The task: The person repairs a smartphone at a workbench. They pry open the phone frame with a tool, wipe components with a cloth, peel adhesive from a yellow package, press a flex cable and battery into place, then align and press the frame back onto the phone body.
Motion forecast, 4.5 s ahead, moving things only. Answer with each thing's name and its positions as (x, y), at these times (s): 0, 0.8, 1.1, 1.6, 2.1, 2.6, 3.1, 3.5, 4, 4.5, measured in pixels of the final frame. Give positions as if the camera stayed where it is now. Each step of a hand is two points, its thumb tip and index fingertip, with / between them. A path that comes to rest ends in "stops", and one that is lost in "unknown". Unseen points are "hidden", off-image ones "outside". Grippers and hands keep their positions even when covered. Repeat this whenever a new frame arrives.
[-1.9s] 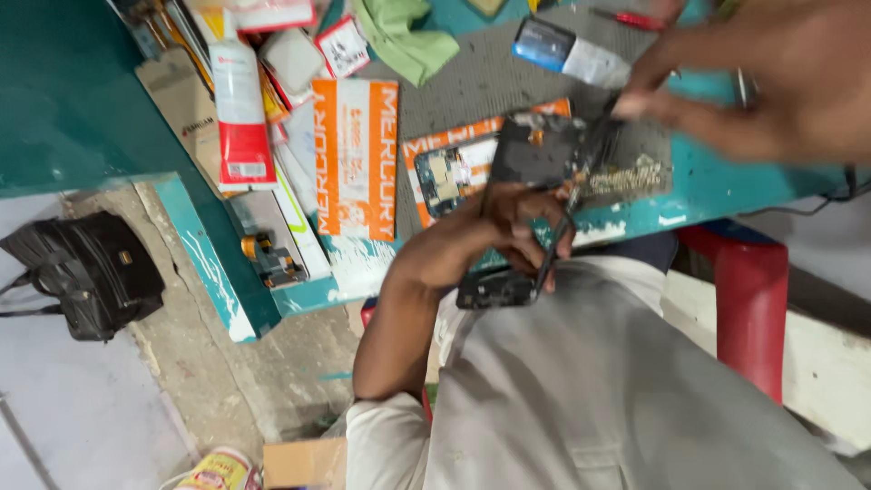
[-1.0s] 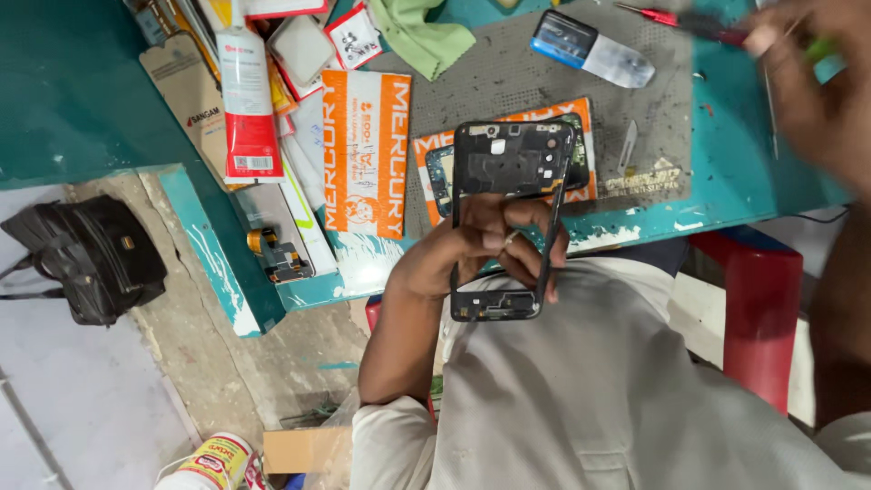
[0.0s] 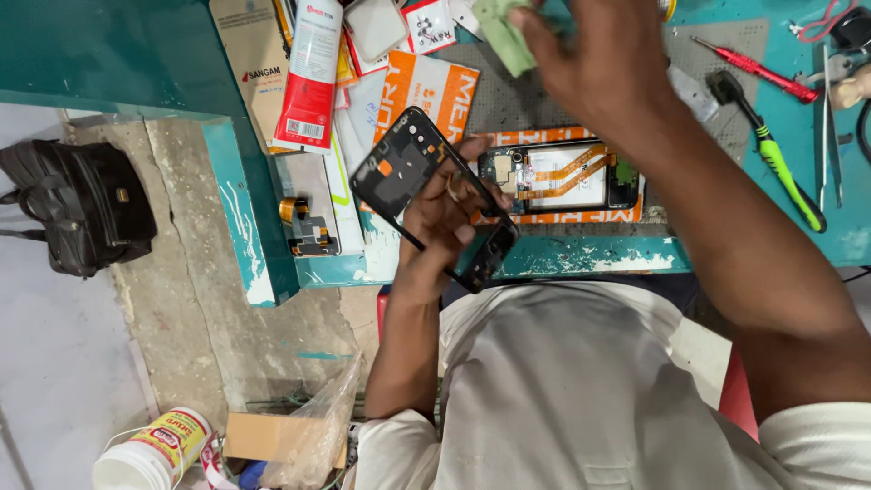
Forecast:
black phone mid-frame: (433, 199) (539, 203) (520, 198) (540, 223) (578, 276) (504, 237) (509, 244) (503, 224) (521, 223) (530, 227)
light green cloth: (506, 33) (660, 177) (635, 173) (646, 219) (634, 304) (631, 276) (618, 237) (587, 206) (607, 201) (613, 195)
metal tweezers: (827, 129) (827, 129) (827, 129) outside (803, 179) (767, 163) (799, 241) (636, 217) (657, 210) (677, 201)
left hand: (483, 234)/(484, 143) (550, 258)/(587, 183) (530, 254)/(575, 185) (535, 272)/(596, 204) (526, 315)/(605, 272) (501, 307)/(576, 213) (514, 279)/(585, 211) (499, 245)/(585, 189) (532, 254)/(607, 193) (546, 264)/(604, 187)
right hand: (552, 25)/(564, 8) (785, 157)/(809, 148) (844, 139)/outside (863, 155)/outside (753, 180)/(749, 135) (727, 167)/(733, 137) (729, 232)/(780, 221) (653, 260)/(652, 253) (654, 215)/(636, 197) (637, 208)/(636, 172)

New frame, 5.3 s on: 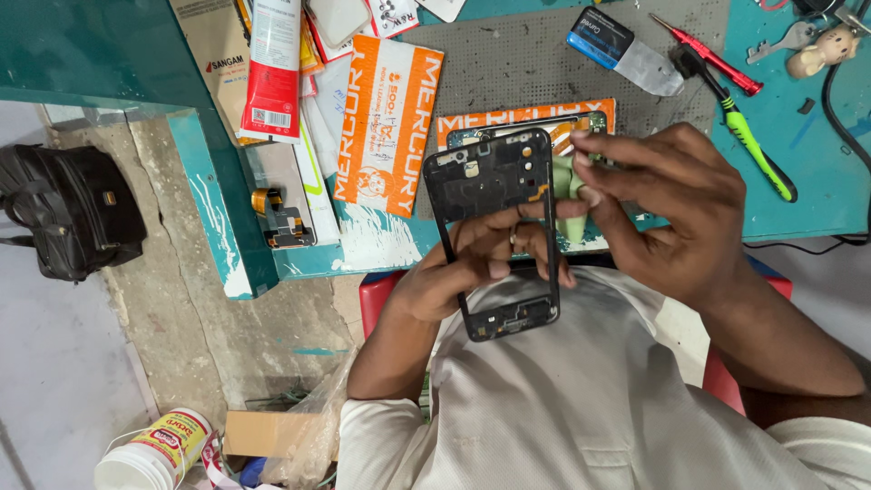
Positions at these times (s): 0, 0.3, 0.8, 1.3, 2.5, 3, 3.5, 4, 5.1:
black phone mid-frame: (493, 234) (496, 238) (513, 207) (521, 205) (523, 196) (515, 187) (503, 193) (476, 178) (433, 210)
light green cloth: (569, 197) (576, 176) (568, 151) (564, 153) (569, 136) (554, 152) (554, 145) (732, 54) (715, 39)
metal tweezers: (606, 163) (641, 176) hidden hidden (603, 170) (601, 168) (600, 166) (771, 96) (769, 109)
left hand: (496, 281)/(566, 209) (515, 279)/(547, 225) (533, 255)/(520, 167) (525, 255)/(523, 176) (527, 249)/(519, 147) (525, 235)/(518, 133) (511, 236)/(536, 188) (483, 212)/(522, 157) (438, 236)/(467, 199)
right hand: (593, 189)/(584, 170) (603, 181)/(598, 172) (600, 211)/(568, 183) (598, 218)/(561, 179) (593, 188)/(568, 162) (595, 182)/(571, 157) (592, 185)/(575, 171) (755, 121)/(756, 100) unknown

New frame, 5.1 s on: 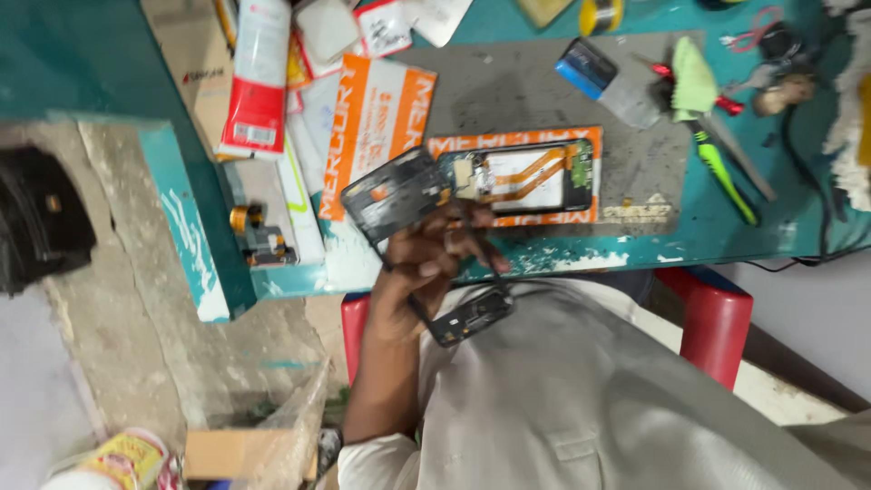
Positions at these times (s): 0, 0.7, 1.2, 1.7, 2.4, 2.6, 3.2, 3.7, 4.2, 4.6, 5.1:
black phone mid-frame: (427, 245) (468, 232) (515, 223) (532, 216) (721, 160) (715, 165) (601, 166) (519, 189) (515, 191) stops
left hand: (433, 270)/(461, 235) (473, 257)/(493, 240) (507, 221)/(554, 204) (545, 216)/(578, 190) (419, 228)/(388, 207) (467, 236)/(413, 179) (473, 229)/(414, 163) (461, 233)/(403, 170) (469, 231)/(409, 168) (477, 231)/(408, 163) (482, 228)/(407, 160)

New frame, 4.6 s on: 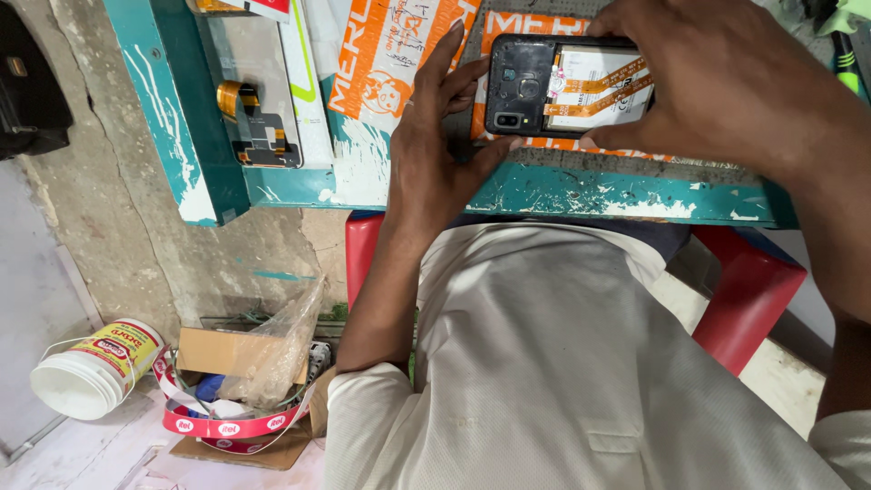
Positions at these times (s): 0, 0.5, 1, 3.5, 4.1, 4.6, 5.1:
black phone mid-frame: (581, 87) (578, 88) (576, 88) outside stops
yellow Meetoo package: hidden hidden hidden hidden hidden (417, 33) (460, 78)
left hand: (520, 144)/(450, 34) (527, 139)/(450, 27) (525, 139)/(449, 33) (447, 183)/(386, 115) (420, 176)/(356, 105) (405, 106)/outside (484, 143)/outside

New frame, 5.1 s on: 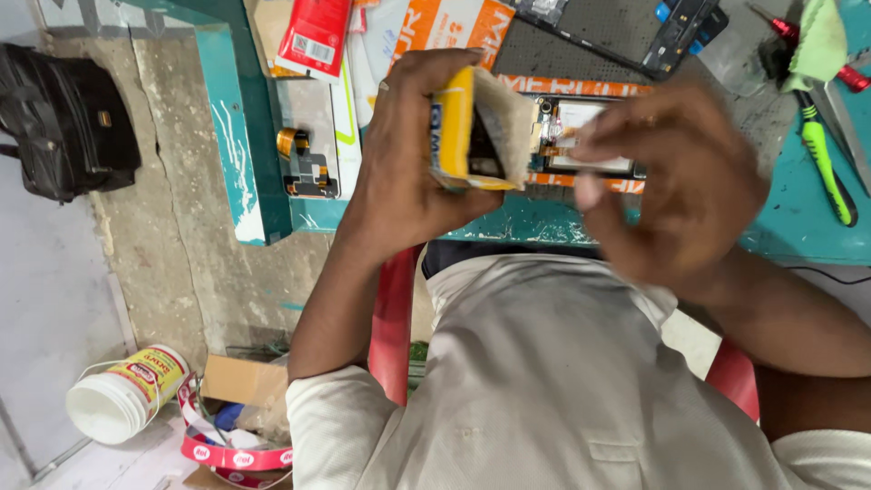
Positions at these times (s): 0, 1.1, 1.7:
yellow Meetoo package: (476, 129) (404, 101) (394, 140)
black phone back cover: (485, 147) (551, 43) (574, 12)
left hand: (497, 181)/(462, 61) (450, 148)/(411, 21) (471, 164)/(378, 88)
right hand: (565, 175)/(577, 153) outside outside

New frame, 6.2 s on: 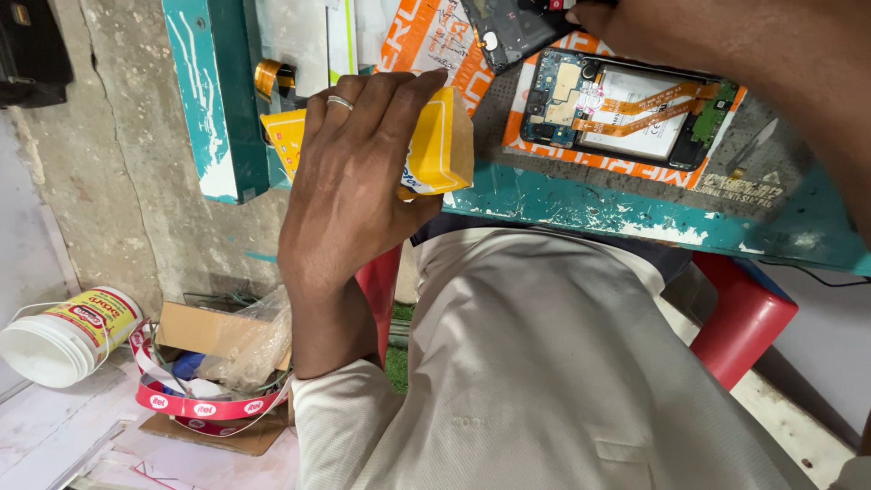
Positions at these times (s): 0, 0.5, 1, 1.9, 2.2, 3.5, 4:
green and black brush: hidden hidden outside (823, 145) (859, 159) hidden hidden
light green cloth: hidden hidden outside (803, 84) hidden hidden hidden
metal tweezers: hidden hidden outside (843, 145) hidden hidden hidden
yellow Meetoo package: (401, 140) (447, 130) outside (364, 88) (362, 83) (366, 74) (359, 82)
left hand: (429, 198)/(437, 70) (517, 151)/(489, 31) outside (422, 122)/outside (421, 124)/(304, 3) (426, 120)/(314, 24) (454, 96)/(414, 17)

